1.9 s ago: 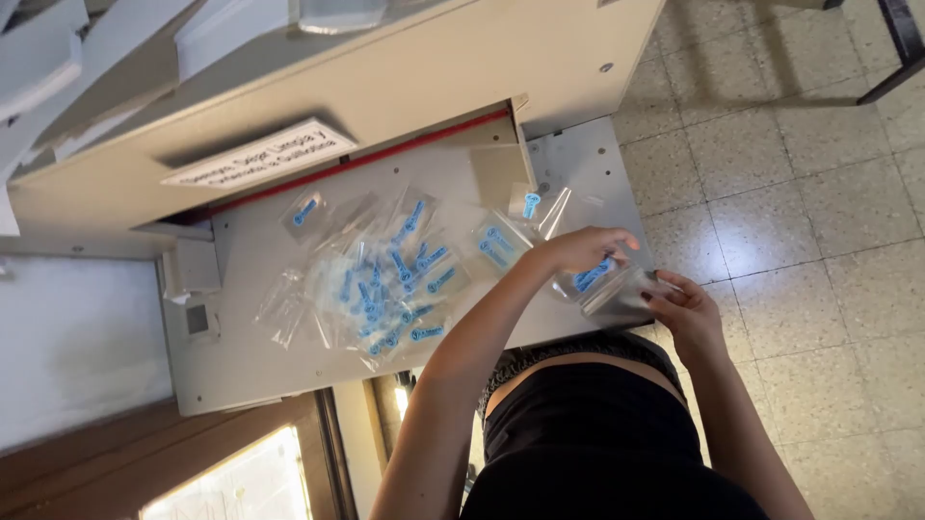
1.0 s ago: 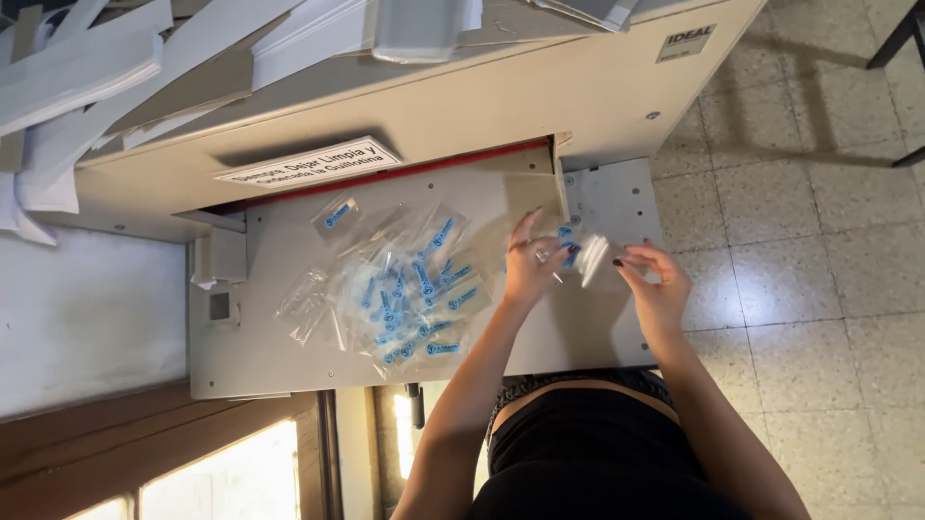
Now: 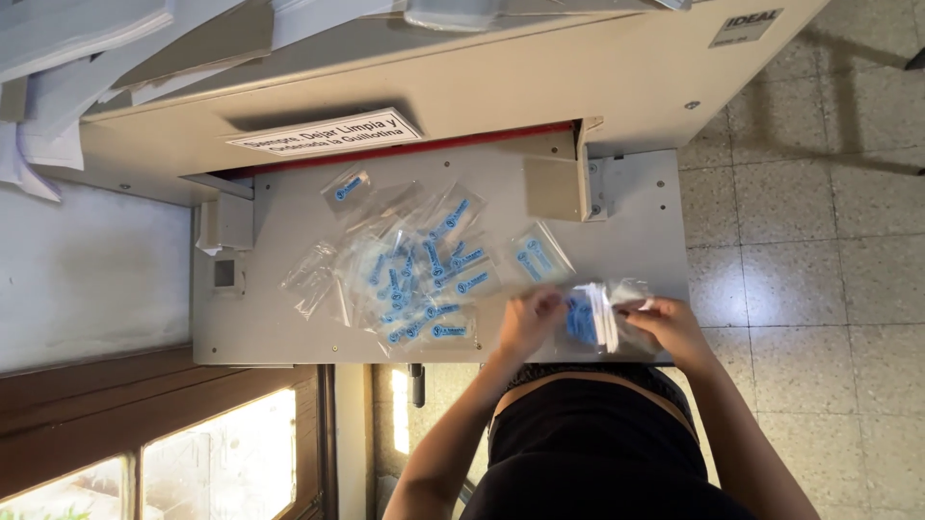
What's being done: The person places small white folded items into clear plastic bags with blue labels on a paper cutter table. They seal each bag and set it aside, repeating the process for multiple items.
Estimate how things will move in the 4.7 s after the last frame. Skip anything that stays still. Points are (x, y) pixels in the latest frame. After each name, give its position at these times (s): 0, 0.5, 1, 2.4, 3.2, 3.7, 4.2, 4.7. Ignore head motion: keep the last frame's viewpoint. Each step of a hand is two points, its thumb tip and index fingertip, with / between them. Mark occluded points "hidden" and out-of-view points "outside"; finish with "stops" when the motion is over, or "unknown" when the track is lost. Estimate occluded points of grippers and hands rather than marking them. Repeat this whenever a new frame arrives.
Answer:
stack of clear plastic bags: (600, 318) (619, 305) (602, 306) (595, 302) (608, 304) stops
bunch of clear bags with blue labels: hidden hidden hidden hidden (424, 332) (416, 362) (500, 277) (487, 296)
left hand: (567, 306)/(562, 296) (543, 252)/(531, 248) (588, 287)/(565, 251) (433, 289)/(401, 271) (402, 344)/(412, 337) (397, 364)/(388, 370) (418, 339)/(378, 309) (411, 328)/(410, 323)
right hand: (621, 316)/(623, 318) (651, 304)/(652, 295) (655, 277)/(636, 288) (601, 294)/(596, 272) (436, 320)/(438, 306) (440, 363)/(429, 345) (495, 258)/(508, 269) (479, 279)/(500, 305)

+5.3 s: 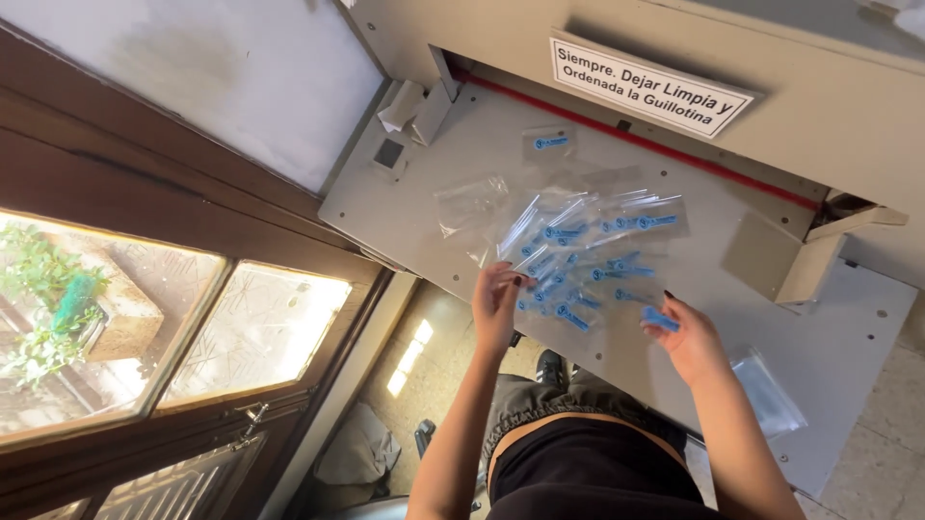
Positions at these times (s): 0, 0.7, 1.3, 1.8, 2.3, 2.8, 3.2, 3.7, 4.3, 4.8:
bunch of clear bags with blue labels: (658, 318) (543, 284) (558, 326) (681, 333) (664, 344) (668, 355) (654, 318) (722, 339) (672, 336) (704, 354)
clear bag with blue label: hidden hidden hidden (629, 299) (629, 299) (629, 299) (629, 299) (630, 282) (616, 338) (631, 332)
left hand: (519, 279)/(513, 265) (513, 286)/(489, 279) (516, 301)/(514, 283) (557, 235)/(559, 235) (559, 329)/(566, 296) (586, 294)/(608, 284) (611, 305)/(628, 302) (619, 291)/(601, 244) (620, 315)/(619, 312) (595, 273)/(614, 309)
right hand: (667, 295)/(666, 316) (546, 272)/(552, 258) (569, 305)/(563, 294) (703, 327)/(699, 318) (687, 332)/(681, 334) (685, 357)/(673, 358) (651, 326)/(653, 320) (730, 322)/(736, 317) (704, 319)/(703, 307) (719, 333)/(716, 324)

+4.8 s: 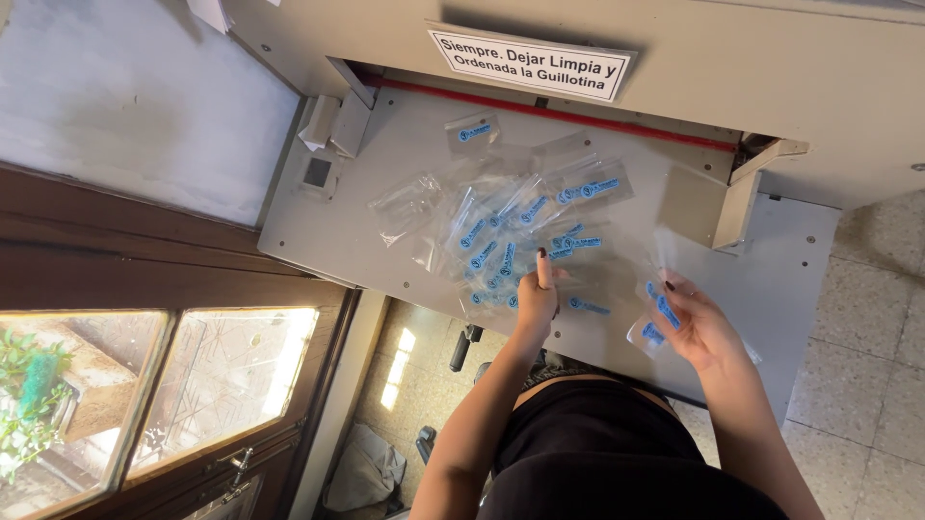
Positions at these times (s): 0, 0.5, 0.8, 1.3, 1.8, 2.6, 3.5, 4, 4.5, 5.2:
bunch of clear bags with blue labels: (659, 311) (638, 292) (677, 290) (699, 320) (675, 340) (668, 317) (622, 314) (610, 319) stops
clear bag with blue label: (533, 209) (533, 209) (533, 209) (533, 209) (533, 209) (533, 209) (533, 209) (525, 185) (581, 240) (692, 309)
left hand: (540, 253)/(566, 284) (542, 257)/(571, 276) (578, 265)/(569, 260) (556, 255)/(576, 254) (570, 270)/(586, 259) (538, 260)/(555, 261) (528, 220)/(512, 201) (522, 200)/(518, 204) (573, 264)/(566, 267) (570, 307)/(578, 293)
right hand: (669, 288)/(665, 279) (653, 275)/(652, 280) (661, 280)/(662, 243) (680, 368)/(697, 262) (666, 343)/(652, 282) (674, 318)/(649, 282) (630, 302)/(640, 281) (641, 277)/(698, 254) (612, 231)/(608, 230) (734, 324)/(741, 285)

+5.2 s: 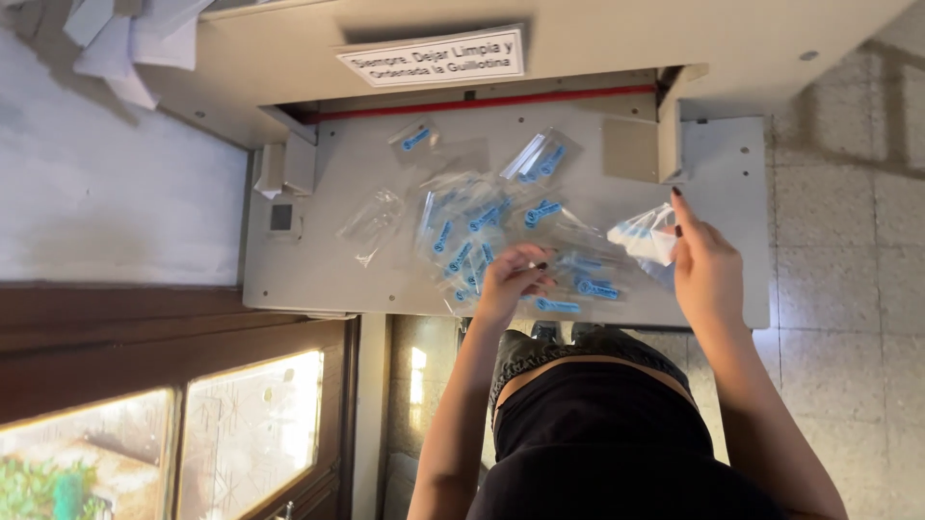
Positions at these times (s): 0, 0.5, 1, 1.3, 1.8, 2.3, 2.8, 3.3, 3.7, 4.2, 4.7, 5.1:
bunch of clear bags with blue labels: (590, 279) (590, 279) (601, 275) (604, 275) (598, 280) (596, 279) (606, 278) (600, 278) (608, 274) (609, 275) (609, 284) (627, 299)
left hand: (539, 268)/(543, 253) (573, 250)/(553, 220) (590, 248)/(576, 227) (583, 252)/(580, 241) (578, 261)/(577, 251) (573, 259)/(576, 251) (571, 237)/(569, 245) (587, 268)/(574, 245) (503, 272)/(469, 263) (500, 258)/(501, 289) (496, 288)/(523, 286) (544, 319)/(550, 298)
right hand: (683, 237)/(676, 198) (662, 297)/(675, 255) (651, 292)/(658, 259) (692, 256)/(707, 216) (650, 292)/(631, 267) (643, 294)/(625, 278) (654, 236)/(653, 236) (610, 254)/(643, 248) (609, 265)/(608, 256) (613, 263)/(623, 266) (618, 275)/(611, 261) (645, 289)/(642, 280)

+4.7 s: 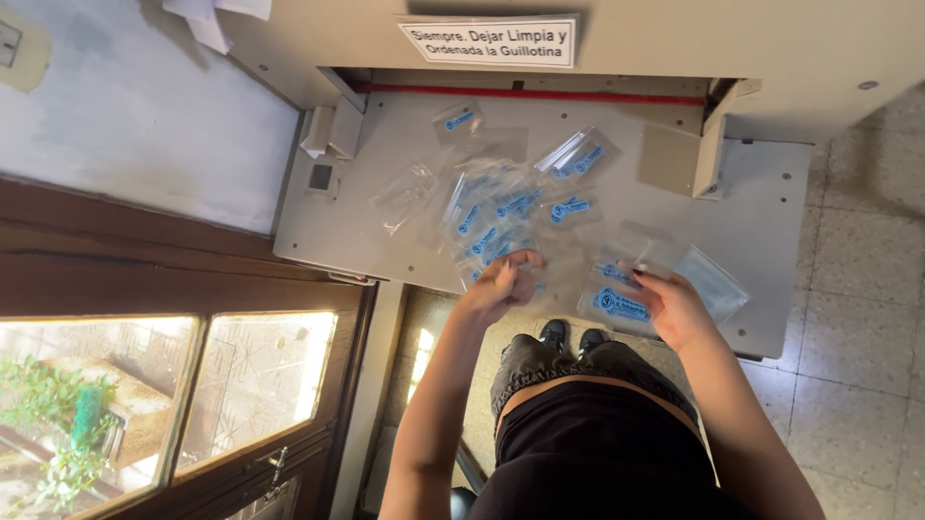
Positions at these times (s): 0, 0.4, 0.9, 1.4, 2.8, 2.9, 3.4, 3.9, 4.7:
bunch of clear bags with blue labels: (624, 289) (646, 307) (639, 316) (628, 289) (606, 262) (601, 259) (602, 239) (622, 243) (635, 248)
left hand: (511, 262)/(537, 267) (553, 305)/(562, 287) (525, 259)/(528, 279) (540, 285)/(547, 249) (601, 266)/(604, 206) (603, 259)/(571, 187) (579, 238)/(587, 230) (597, 244)/(604, 222) (614, 243)/(627, 228)
right hand: (633, 274)/(629, 261) (658, 292)/(657, 284) (642, 291)/(646, 286) (637, 265)/(642, 267) (644, 241)/(616, 252) (615, 251)/(616, 251) (644, 248)/(654, 240) (648, 272)/(669, 252) (639, 264)/(651, 256)

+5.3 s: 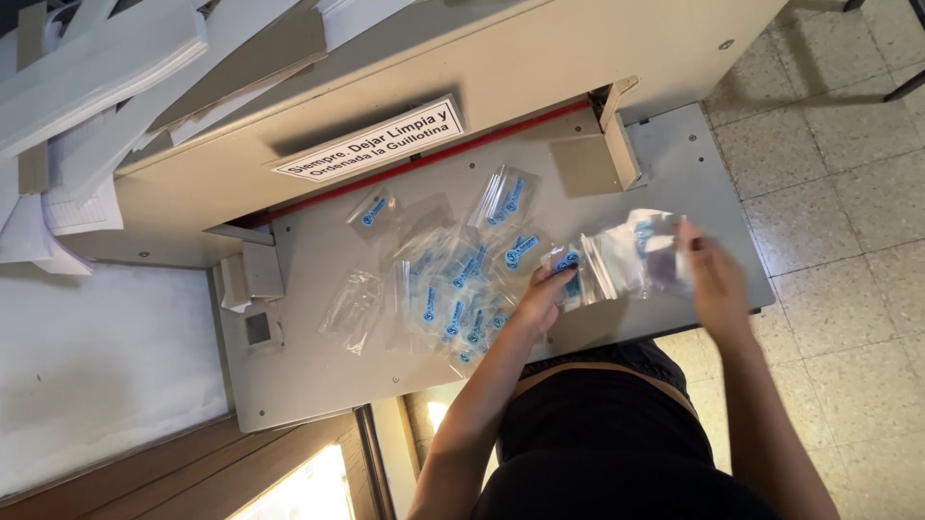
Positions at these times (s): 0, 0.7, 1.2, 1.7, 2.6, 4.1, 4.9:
bunch of clear bags with blue labels: (600, 267) (575, 279) (574, 273) (574, 292) (582, 280) (586, 295) (590, 300)
clear bag with blue label: (504, 198) (504, 198) (504, 198) (504, 198) (504, 198) (504, 198) (528, 190)
left hand: (575, 268)/(572, 258) (520, 253)/(547, 260) (581, 271)/(571, 260) (581, 283)/(577, 269) (579, 277)/(559, 246) (521, 234)/(517, 228) (506, 210)/(507, 211)
right hand: (691, 245)/(680, 233) (604, 256)/(599, 248) (633, 256)/(641, 213) (619, 251)/(621, 248) (582, 302)/(618, 244) (621, 287)/(618, 288) (539, 215)/(543, 197)

